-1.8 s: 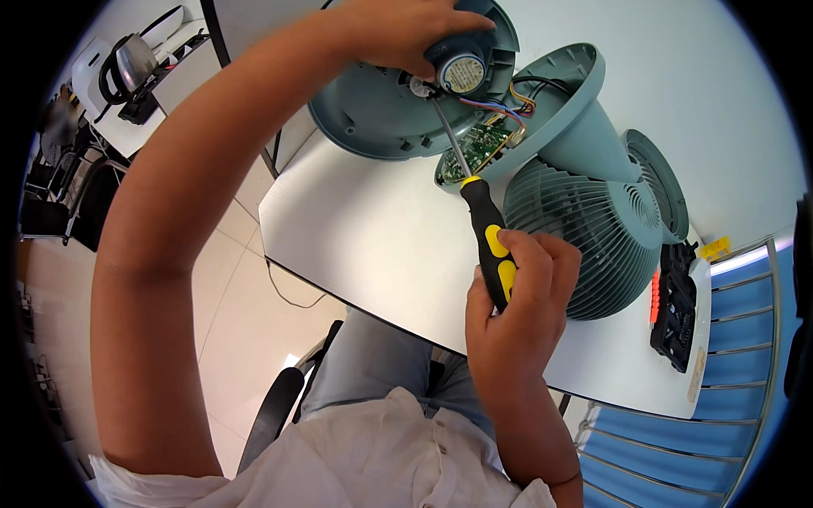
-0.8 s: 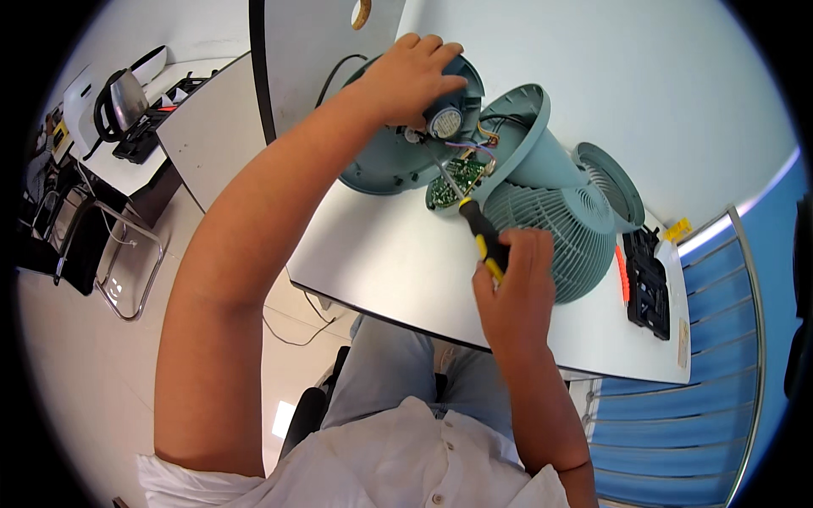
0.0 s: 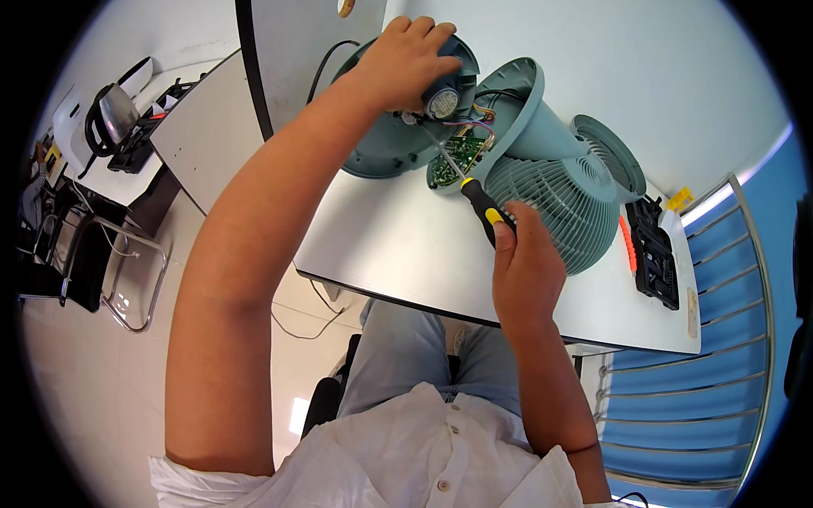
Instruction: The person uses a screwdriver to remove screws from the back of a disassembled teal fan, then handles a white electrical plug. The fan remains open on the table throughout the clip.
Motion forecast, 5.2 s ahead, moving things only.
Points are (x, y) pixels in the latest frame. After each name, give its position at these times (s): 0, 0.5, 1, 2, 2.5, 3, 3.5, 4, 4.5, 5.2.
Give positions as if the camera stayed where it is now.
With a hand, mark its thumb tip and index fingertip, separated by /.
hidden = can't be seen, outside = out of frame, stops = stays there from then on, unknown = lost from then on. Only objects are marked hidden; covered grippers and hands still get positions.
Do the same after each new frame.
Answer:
black and yellow screwdriver: (471, 189) (475, 186) (471, 191) (481, 176) (478, 176) (483, 183) (479, 172) (478, 172) (480, 169) (474, 174)
right hand: (493, 224)/(513, 206) (489, 231)/(516, 212) (481, 240)/(505, 218) (507, 203)/(512, 194) (493, 203)/(510, 189) (499, 218)/(514, 195) (495, 204)/(508, 182) (496, 204)/(509, 187) (496, 203)/(510, 187) (493, 212)/(496, 201)

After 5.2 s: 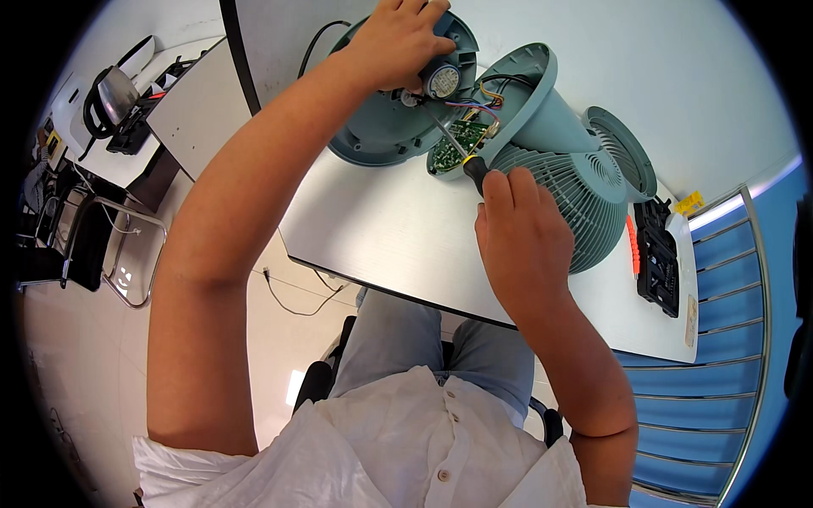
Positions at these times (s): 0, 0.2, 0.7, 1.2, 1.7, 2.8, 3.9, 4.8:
left hand: (417, 72)/(442, 47) (418, 73)/(443, 49) (410, 83)/(443, 52) (413, 82)/(443, 53) (412, 82)/(442, 53) (414, 81)/(446, 54) (430, 19)/(438, 6) (435, 34)/(443, 19)
right hand: (492, 207)/(496, 197) (501, 191)/(509, 180) (495, 187)/(507, 189) (499, 186)/(508, 186) (485, 204)/(503, 188) (491, 207)/(513, 199) (478, 231)/(501, 208) (480, 227)/(513, 205)

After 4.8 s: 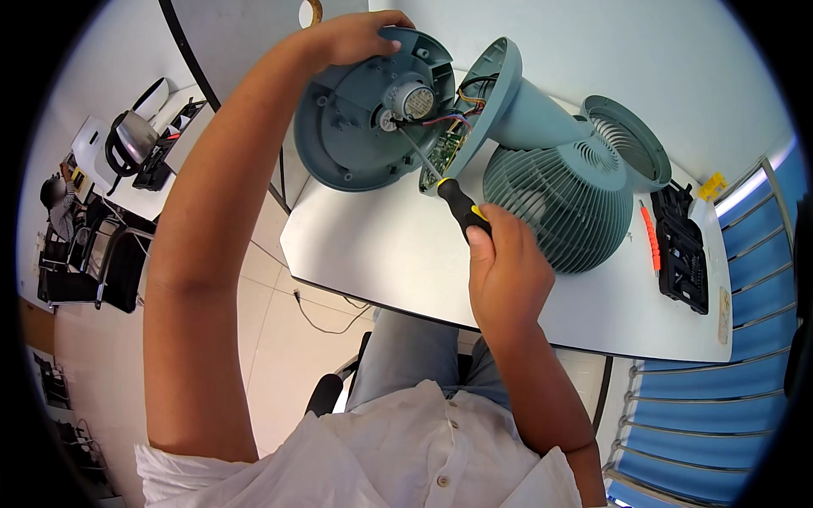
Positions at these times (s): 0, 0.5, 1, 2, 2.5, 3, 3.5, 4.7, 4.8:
black and yellow screwdriver: (447, 189) (449, 188) (455, 186) (453, 178) (449, 176) (457, 168) (460, 165) (451, 167) (453, 170)
left hand: (397, 52)/(407, 36) (403, 54)/(411, 32) (409, 54)/(418, 33) (399, 57)/(411, 34) (393, 56)/(405, 36) (392, 58)/(403, 36) (393, 55)/(402, 34) (406, 30)/(411, 29) (394, 31)/(400, 34)
right hand: (457, 237)/(486, 210) (462, 235)/(484, 218) (473, 237)/(495, 212) (487, 240)/(493, 207) (479, 244)/(502, 203) (483, 222)/(513, 180) (487, 223)/(515, 178) (465, 235)/(479, 197) (476, 241)/(485, 199)

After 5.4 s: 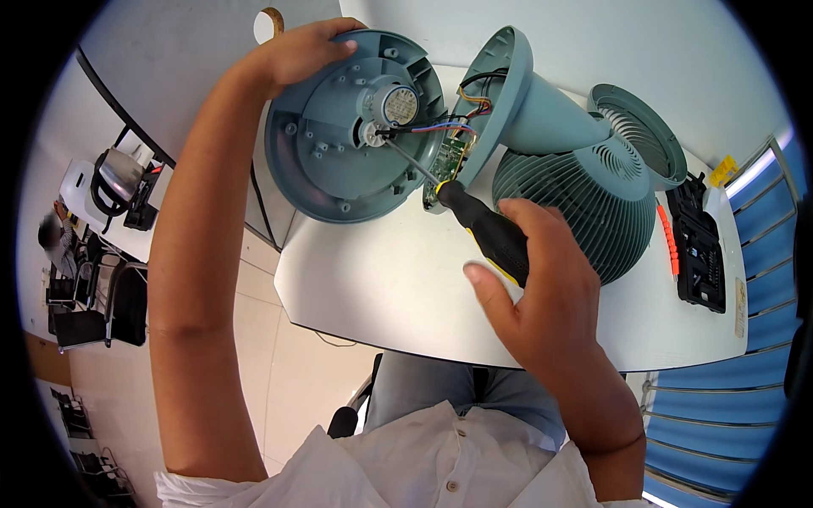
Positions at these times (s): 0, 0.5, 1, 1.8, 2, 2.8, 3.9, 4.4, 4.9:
black and yellow screwdriver: (452, 196) (453, 176) (455, 174) (472, 211) (467, 201) (463, 164) (457, 169) (457, 168) (464, 176)
right hand: (476, 266)/(503, 214) (475, 231)/(524, 194) (491, 217)/(523, 181) (511, 260)/(541, 221) (529, 257)/(555, 215) (522, 212)/(535, 171) (514, 217)/(530, 176) (516, 215)/(529, 174) (525, 230)/(530, 187)

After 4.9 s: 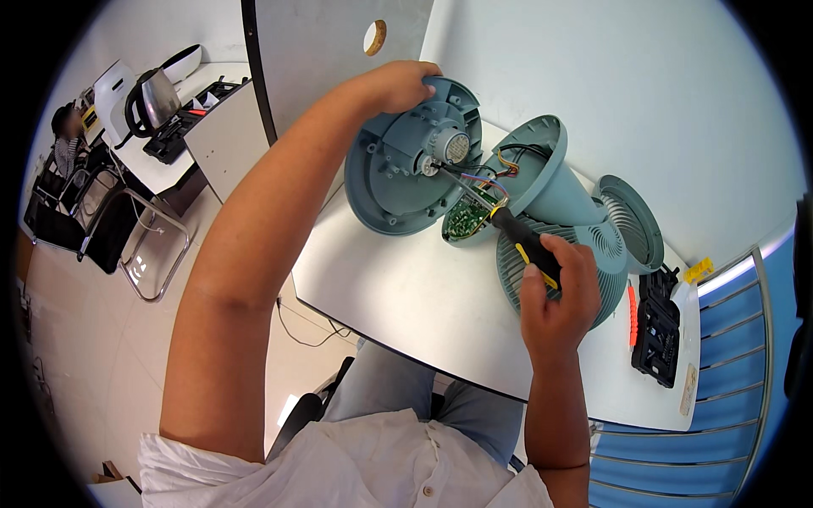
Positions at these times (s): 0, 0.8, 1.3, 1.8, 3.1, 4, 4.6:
right hand: (531, 268)/(545, 238) (532, 265)/(544, 234) (534, 260)/(544, 229) (531, 254)/(557, 223) (521, 254)/(554, 236) (530, 256)/(560, 236) (539, 251)/(565, 232)

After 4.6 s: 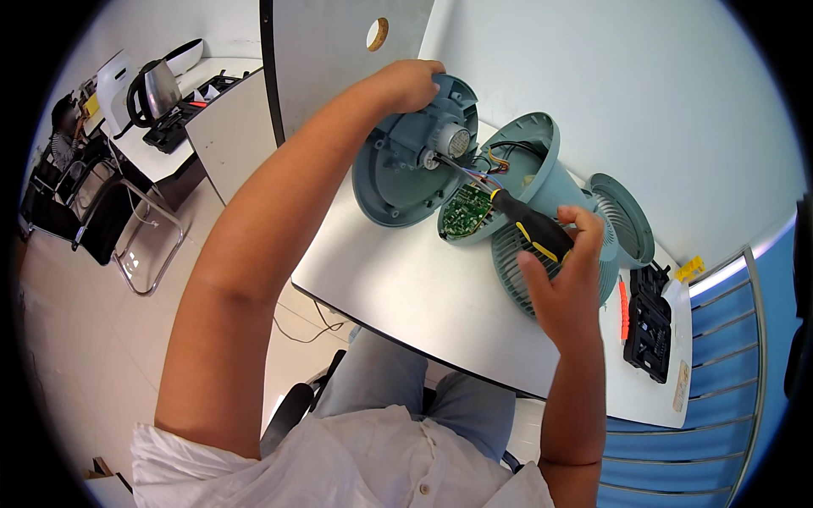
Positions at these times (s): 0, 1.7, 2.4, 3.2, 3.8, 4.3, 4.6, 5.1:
black and yellow screwdriver: (503, 201) (522, 194) (522, 189) (518, 206) (506, 204) stops
round teal fan base cover: (414, 151) (428, 162) (419, 153) stops
left hand: (436, 87)/(441, 78) (432, 108)/(442, 89) (435, 91)/(441, 77) (434, 89)/(436, 80) (430, 92)/(432, 80) stops
right hand: (534, 234)/(558, 217) (573, 219)/(585, 188) (558, 212)/(577, 196) (544, 253)/(565, 223) (539, 241)/(556, 212) (542, 238)/(558, 211) (544, 233)/(561, 207) (544, 228)/(560, 214)

